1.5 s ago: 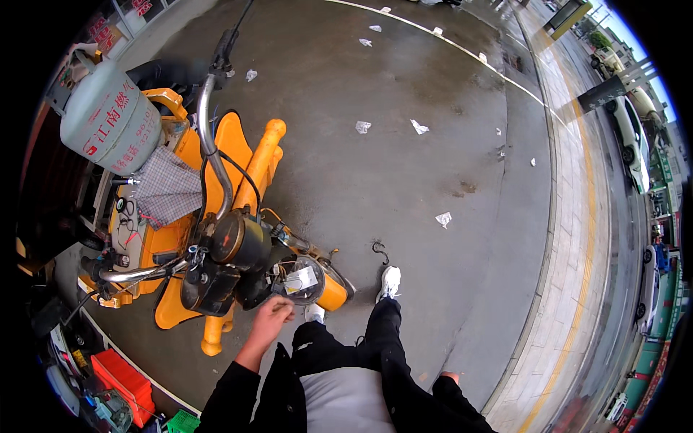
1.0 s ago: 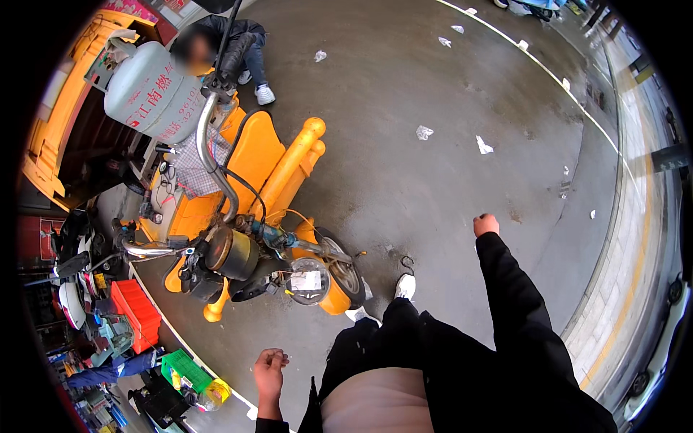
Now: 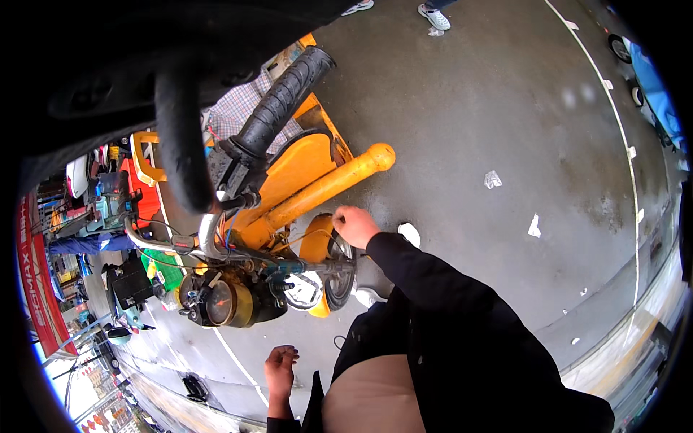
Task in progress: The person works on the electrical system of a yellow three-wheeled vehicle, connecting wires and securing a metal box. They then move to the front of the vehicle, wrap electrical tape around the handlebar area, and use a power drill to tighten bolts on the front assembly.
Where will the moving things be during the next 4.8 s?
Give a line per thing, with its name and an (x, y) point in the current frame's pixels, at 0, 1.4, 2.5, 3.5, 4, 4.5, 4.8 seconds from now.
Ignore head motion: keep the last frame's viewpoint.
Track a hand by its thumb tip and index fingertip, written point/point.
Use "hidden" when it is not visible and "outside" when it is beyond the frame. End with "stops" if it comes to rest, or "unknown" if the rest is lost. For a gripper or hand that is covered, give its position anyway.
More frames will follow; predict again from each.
roll of black electrical tape: hidden hidden hidden hidden (237, 88) (116, 205) (124, 282)
left hand: (289, 351)/(293, 350) (311, 384)/(317, 380) (237, 370)/(237, 366) (168, 328)/(171, 327) (151, 283)/(153, 283) (120, 242)/(122, 238) (114, 286)/(120, 281)
right hand: (336, 220)/(337, 221) outside (290, 314)/(293, 309) (172, 102)/(179, 102) (235, 87)/(243, 87) (115, 205)/(114, 197) (123, 279)/(122, 275)

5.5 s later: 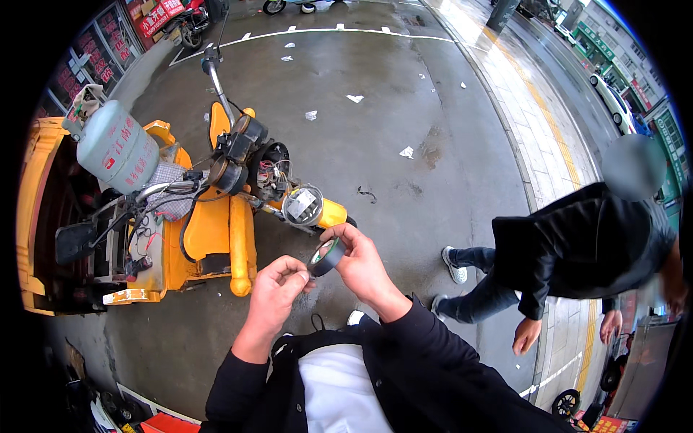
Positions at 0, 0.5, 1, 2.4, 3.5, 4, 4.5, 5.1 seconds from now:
roll of black electrical tape: (327, 257) (391, 162) (352, 140) (378, 149) (325, 101) (321, 108) (330, 120) (300, 159)
left hand: (305, 276)/(307, 274) (376, 170)/(373, 174) (347, 150)/(347, 153) (382, 166)/(381, 168) (342, 114)/(340, 125) (338, 113)/(344, 118) (307, 136)/(318, 151) (276, 170)/(271, 174)
right hand: (323, 252)/(322, 240) (396, 172)/(391, 149) (363, 137)/(350, 131) (390, 145)/(374, 145) (309, 105)/(305, 113) (308, 117)/(307, 119) (315, 122)/(303, 126) (293, 157)/(288, 155)

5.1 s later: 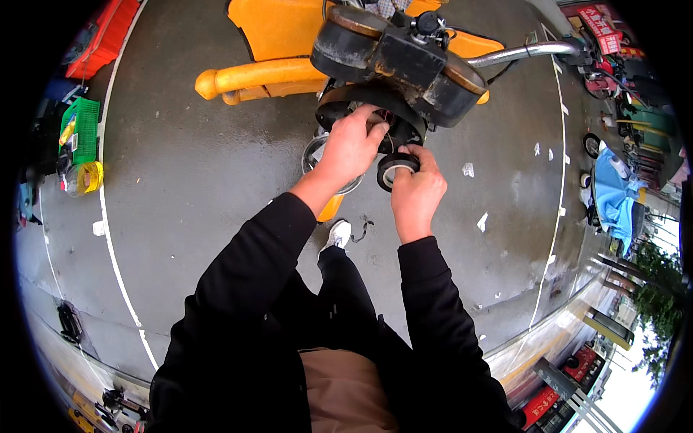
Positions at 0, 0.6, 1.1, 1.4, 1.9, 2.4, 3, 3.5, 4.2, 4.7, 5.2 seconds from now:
roll of black electrical tape: (397, 171) (385, 138) (382, 136) (381, 142) (381, 150) (385, 141) (386, 142) (383, 145) (383, 149) (379, 153) (369, 147)
left hand: (382, 129)/(378, 120) (384, 115)/(381, 117) (369, 118)/(379, 111) (383, 117)/(385, 112) (376, 117)/(368, 121) (379, 113)/(382, 107) (378, 123)/(376, 116) (375, 118)/(367, 116) (370, 130)/(379, 121) (384, 122)/(383, 111) (379, 121)/(385, 114)
right hand: (403, 159)/(407, 152) (396, 127)/(399, 125) (392, 128)/(395, 117) (391, 126)/(395, 126) (388, 125)/(392, 125) (393, 139)/(395, 135) (391, 127)/(394, 127) (390, 126)/(395, 123) (389, 140)/(394, 123) (384, 137)/(390, 116) (385, 139)/(392, 117)

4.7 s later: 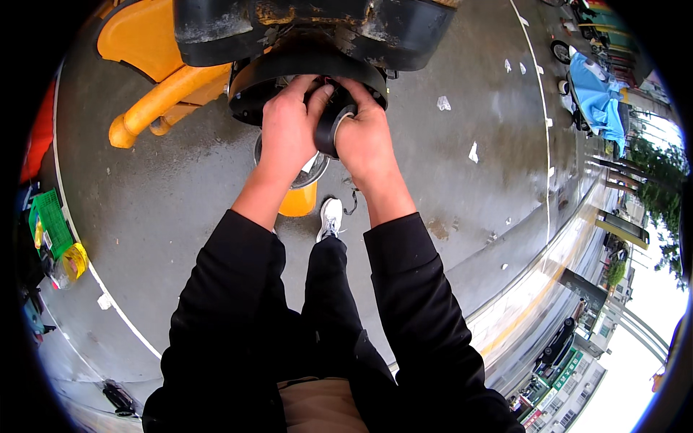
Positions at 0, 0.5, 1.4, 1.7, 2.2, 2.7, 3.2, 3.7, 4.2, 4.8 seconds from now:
roll of black electrical tape: (335, 128) (319, 125) (338, 132) (339, 120) (341, 125) (333, 126) hidden hidden hidden (362, 215)
bundle of headlight wires: (327, 83) (325, 89) (322, 108) (323, 103) (328, 107) (332, 101) hidden hidden hidden hidden
left hand: (328, 88)/(321, 75) (321, 89)/(327, 78) (330, 97)/(329, 89) (324, 99)/(325, 89) (331, 104)/(330, 95) (326, 95)/(321, 92) (285, 77)/(294, 74) (335, 87)/(329, 91) (304, 77)/(300, 78) (325, 91)/(325, 75)
right hand: (334, 106)/(333, 78) (335, 108)/(336, 78) (342, 103)/(344, 101) (346, 104)/(353, 105) (346, 109)/(352, 110) (343, 122)/(344, 107) (301, 100)/(302, 102) (302, 71)/(303, 80) (292, 97)/(294, 97) (362, 188)/(361, 183)

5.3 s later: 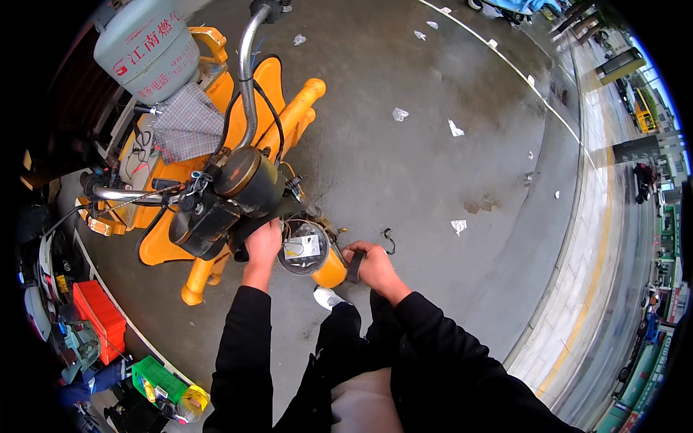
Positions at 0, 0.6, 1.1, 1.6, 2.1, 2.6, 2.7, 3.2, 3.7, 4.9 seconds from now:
roll of black electrical tape: (355, 265) (341, 268) (322, 259) (339, 261) (373, 265) (339, 233) (333, 223) (329, 219) (342, 241) (336, 225)
round chrome-rimmed headlight: (302, 247) (302, 247) (299, 251) (308, 258) (313, 286) (292, 274) (290, 277) (289, 275) (280, 260) (271, 247)
left hand: (273, 214)/(270, 206) (278, 270)/(274, 268) (271, 246)/(271, 251) (264, 251)/(264, 247) (283, 276)/(293, 270) (272, 268)/(274, 255) (270, 271)/(271, 258) (270, 259)/(276, 251) (253, 258)/(265, 254) (248, 261)/(267, 251)
right hand: (347, 252)/(348, 253) (341, 261)/(338, 258) (320, 255)/(323, 251) (329, 258)/(336, 262) (352, 260)/(361, 268) (321, 228)/(327, 224) (317, 221)/(324, 218) (319, 212)/(316, 214) (323, 234)/(325, 217) (312, 218)/(319, 213)

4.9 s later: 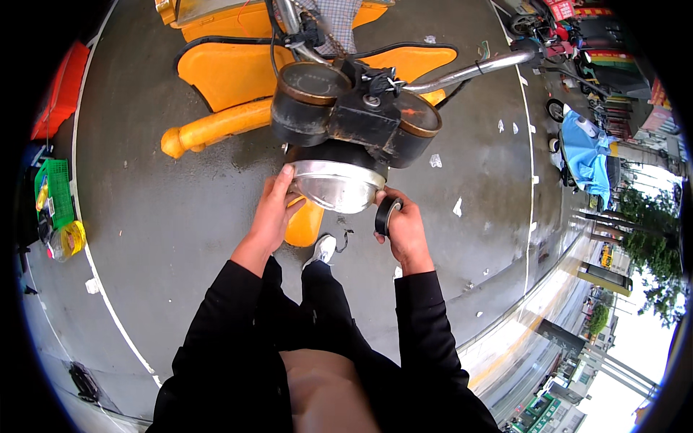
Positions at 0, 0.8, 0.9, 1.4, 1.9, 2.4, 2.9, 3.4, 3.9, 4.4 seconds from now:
roll of black electrical tape: (387, 214) (398, 219) (399, 219) (395, 221) (378, 212) (374, 202) (355, 206) (304, 268) (179, 302) (77, 229)
tricycle handlebar with gauge cluster: (363, 114) (360, 113) (361, 111) (360, 113) (368, 111) (381, 107) (353, 105) stops
left hand: (283, 170)/(294, 173) (300, 177)/(301, 179) (301, 178)/(300, 178) (298, 166)/(302, 168) (294, 158)/(301, 160) (270, 149)/(297, 151) (251, 156)/(278, 154) (237, 273)/(246, 280) (168, 310)/(174, 307) (67, 257)/(73, 249)
right hand: (379, 193)/(375, 190) (393, 195)/(384, 196) (391, 196)/(383, 195) (394, 194)/(376, 198) (376, 185)/(370, 187) (371, 186)/(356, 190) (359, 191)/(347, 182) (304, 267)/(297, 261) (173, 302)/(173, 286) (75, 222)/(85, 221)

